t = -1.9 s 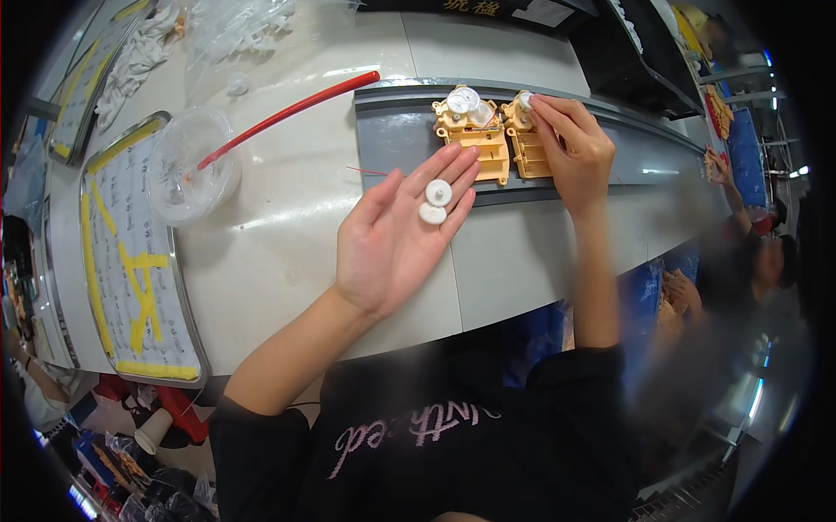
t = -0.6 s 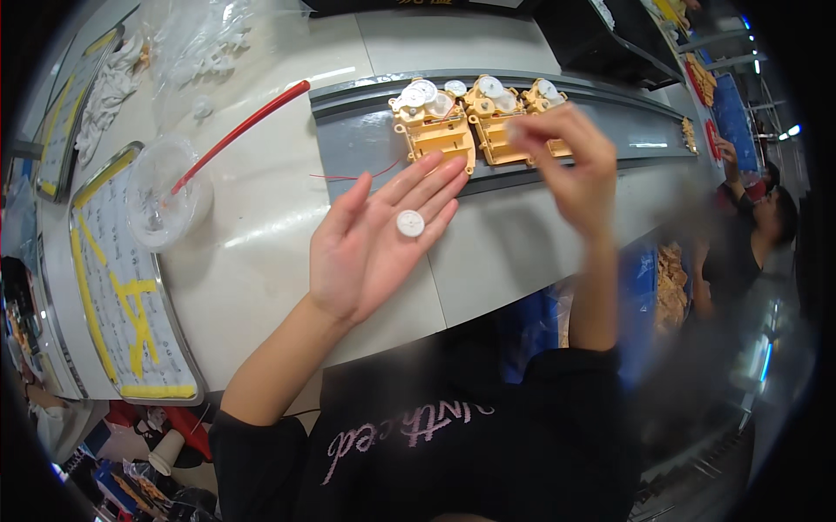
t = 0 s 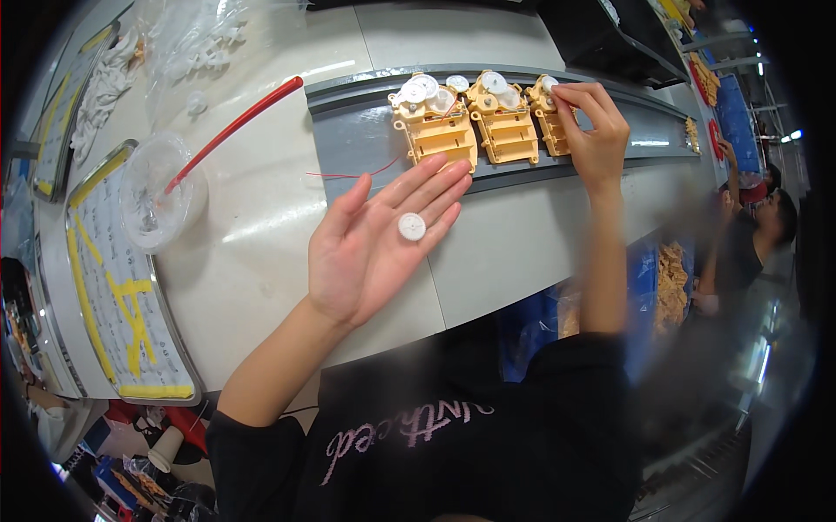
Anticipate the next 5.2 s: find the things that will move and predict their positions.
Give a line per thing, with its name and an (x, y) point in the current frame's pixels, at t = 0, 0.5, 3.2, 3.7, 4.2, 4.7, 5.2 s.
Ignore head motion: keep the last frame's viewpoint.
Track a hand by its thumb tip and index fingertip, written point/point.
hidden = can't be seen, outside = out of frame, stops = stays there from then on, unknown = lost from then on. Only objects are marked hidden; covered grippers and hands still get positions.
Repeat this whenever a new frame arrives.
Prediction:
red-handled brush: (229, 128) (229, 128) (229, 128) (229, 128) (229, 128) (214, 153) (252, 124)
right hand: (562, 99)/(561, 89) (562, 100)/(558, 88) (515, 104)/(501, 88) (436, 243)/(421, 218) outside (208, 165)/(203, 154) (200, 126)/(247, 151)

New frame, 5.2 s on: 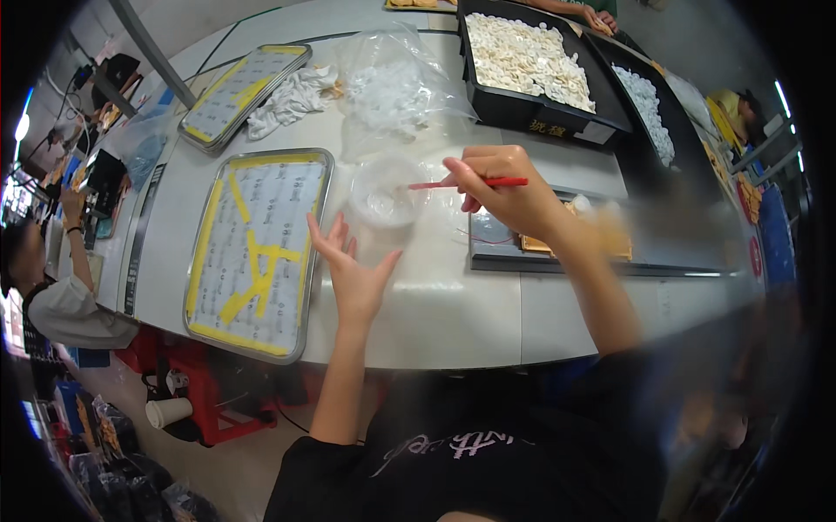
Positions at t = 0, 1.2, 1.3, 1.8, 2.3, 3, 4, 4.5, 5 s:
red-handled brush: (464, 184) (477, 180) (482, 187) (576, 212) (597, 247) (627, 256) (660, 277) (649, 271) (663, 269)
clear plastic tub: (387, 196) (416, 207) (416, 209) (400, 203) (403, 206) (398, 203) (389, 200) stops
left hand: (396, 253)/(311, 216) (429, 240)/(338, 184) (430, 242)/(341, 185) (421, 240)/(328, 188) (414, 239)/(332, 186) (408, 238)/(330, 184) (399, 234)/(330, 180) unknown
right hand: (447, 171)/(453, 197) (487, 140)/(470, 177) (511, 150)/(488, 179) (622, 215)/(608, 215) (640, 248)/(624, 250) (680, 279)/(651, 274) (698, 295)/(671, 287) (683, 283)/(665, 278) (695, 276)/(677, 273)

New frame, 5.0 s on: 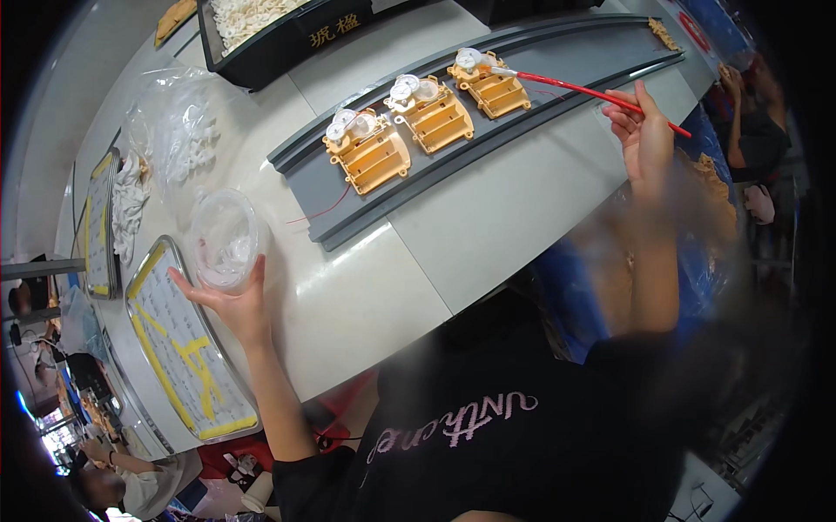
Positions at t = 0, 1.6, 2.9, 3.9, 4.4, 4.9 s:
red-handled brush: (588, 91) (240, 265) stops
clear plastic tub: (226, 240) (206, 237) stops
tan gearbox housing with gears: (367, 150) (367, 150) (342, 159) (517, 310) (533, 312) (533, 318)
tan gearbox cover: hidden hidden hidden hidden (641, 285) (541, 314)
left hand: (261, 258)/(172, 269) (242, 253)/(172, 275) (328, 205)/(309, 188) (484, 297)/(509, 274) (511, 308)/(513, 275) (500, 331)/(502, 290)
right hand: (637, 82)/(610, 88) (291, 255)/(268, 209) (382, 163)/(365, 163) (577, 271)/(579, 266) (648, 280)/(662, 253) (566, 327)/(558, 319)

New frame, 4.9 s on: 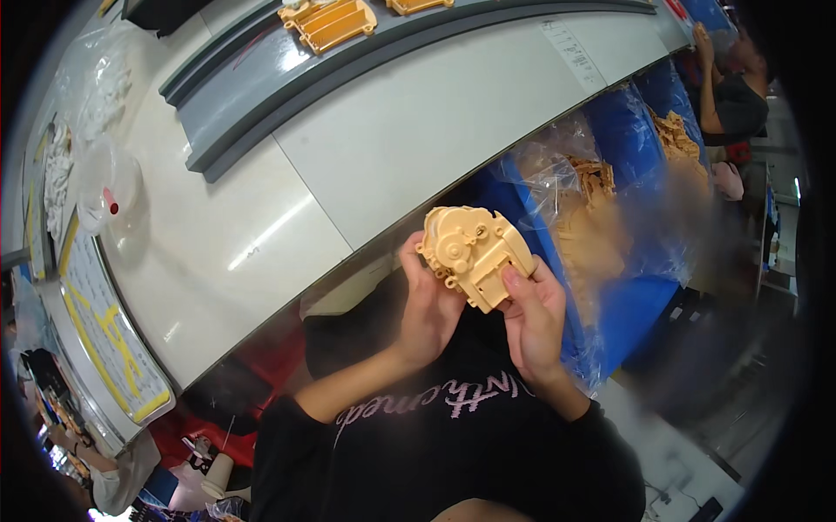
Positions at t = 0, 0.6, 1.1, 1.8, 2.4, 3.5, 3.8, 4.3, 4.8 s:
tan gearbox housing with gears: (468, 258) (464, 265) (455, 281) (330, 298) (103, 336) stops
tan gearbox housing with gears: (329, 20) (329, 20) (329, 20) (329, 20) (321, 13) (448, 243) (464, 241) (464, 228) (467, 242)
tan gearbox cover: (479, 254) (471, 264) (456, 286) (333, 296) (103, 336) stops
tan gearbox cover: hidden hidden hidden hidden hidden hidden (600, 187) (509, 231) (475, 239)
white plastic gear: outside outside outside outside outside (412, 202) (434, 207) hidden hidden
left hand: (420, 273)/(428, 224) (442, 270)/(434, 232) (436, 305)/(426, 264) (313, 353)/(272, 291) (102, 366)/(92, 370) (416, 235)/(420, 185) (432, 237)/(451, 191) (439, 254)/(449, 194) (440, 247)/(437, 201)
right hand: (514, 272)/(502, 262) (506, 280)/(541, 232) (457, 290)/(467, 255) (378, 304)/(368, 261) (348, 19)/(344, 13) (590, 196)/(595, 185) (611, 192)/(623, 177) (551, 244)/(551, 223) (498, 254)/(512, 247)

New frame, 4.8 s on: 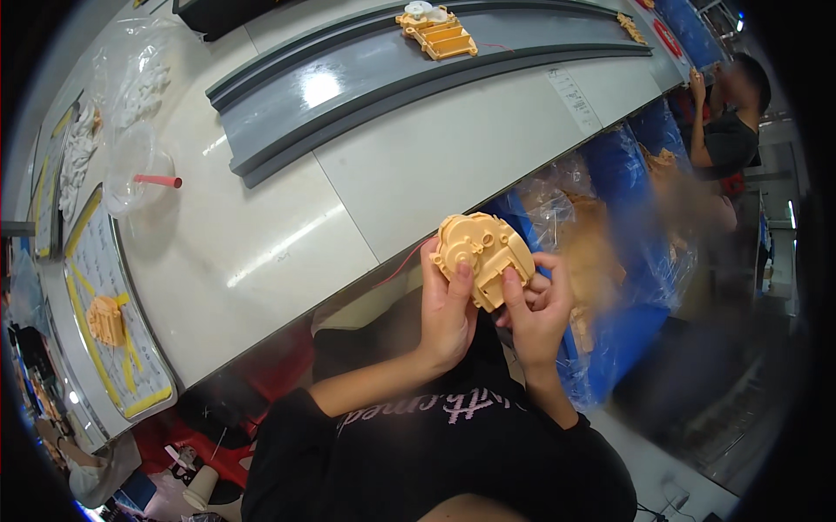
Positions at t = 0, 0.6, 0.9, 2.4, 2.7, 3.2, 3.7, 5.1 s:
tan gearbox housing with gears: (478, 262) (482, 278) (480, 280) (454, 261) (464, 274) (454, 288) (364, 280) (120, 372)
tan gearbox cover: (485, 260) (483, 279) (481, 282) (458, 263) (466, 278) (454, 295) (365, 280) (120, 372)
left hand: (457, 263)/(453, 226) (468, 298)/(449, 239) (468, 306)/(450, 256) (446, 281)/(422, 245) (448, 297)/(425, 249) (441, 316)/(413, 265) (368, 312)/(314, 256) (365, 147)/(369, 102)
right hand: (504, 274)/(516, 269) (502, 273)/(510, 244) (480, 284)/(495, 239) (463, 309)/(478, 240) (474, 275)/(477, 233) (459, 296)/(476, 262) (411, 299)/(413, 243) (458, 83)/(451, 68)

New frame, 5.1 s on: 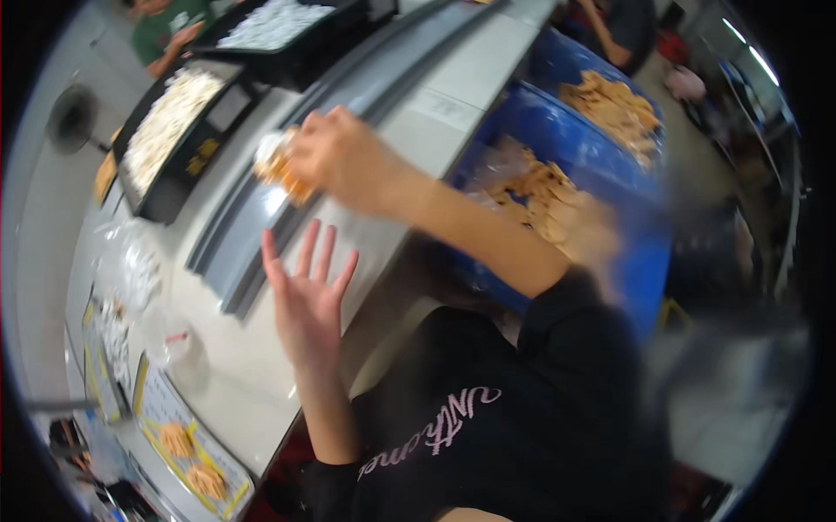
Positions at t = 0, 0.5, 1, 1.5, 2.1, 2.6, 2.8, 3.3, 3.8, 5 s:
tan gearbox housing with gears: (287, 166) (390, 299) (416, 300) (434, 300) (434, 299) (433, 305) (432, 310) (430, 316) (418, 335) (210, 486)
tan gearbox cover: hidden (512, 214) (559, 226) (441, 297) (436, 298) (433, 308) (431, 313) (430, 319) (417, 342) (210, 486)
white plastic gear: hidden (357, 279) (387, 283) hidden hidden hidden hidden hidden hidden hidden
left hand: (271, 270)/(275, 230) (341, 310)/(367, 275) (383, 314)/(380, 279) (403, 311)/(400, 275) (413, 308)/(399, 278) (426, 329)/(407, 299) (427, 338)/(408, 307) (429, 344)/(407, 308) (432, 368)/(404, 333) (212, 462)/(190, 473)
right hand: (321, 179)/(310, 172) (526, 235)/(530, 229) (569, 239)/(569, 218) (469, 303)/(478, 272) (470, 304)/(479, 280) (439, 307)/(441, 277) (439, 318)/(442, 286) (439, 321)/(444, 290) (433, 349)/(435, 313) (372, 356)/(371, 359)

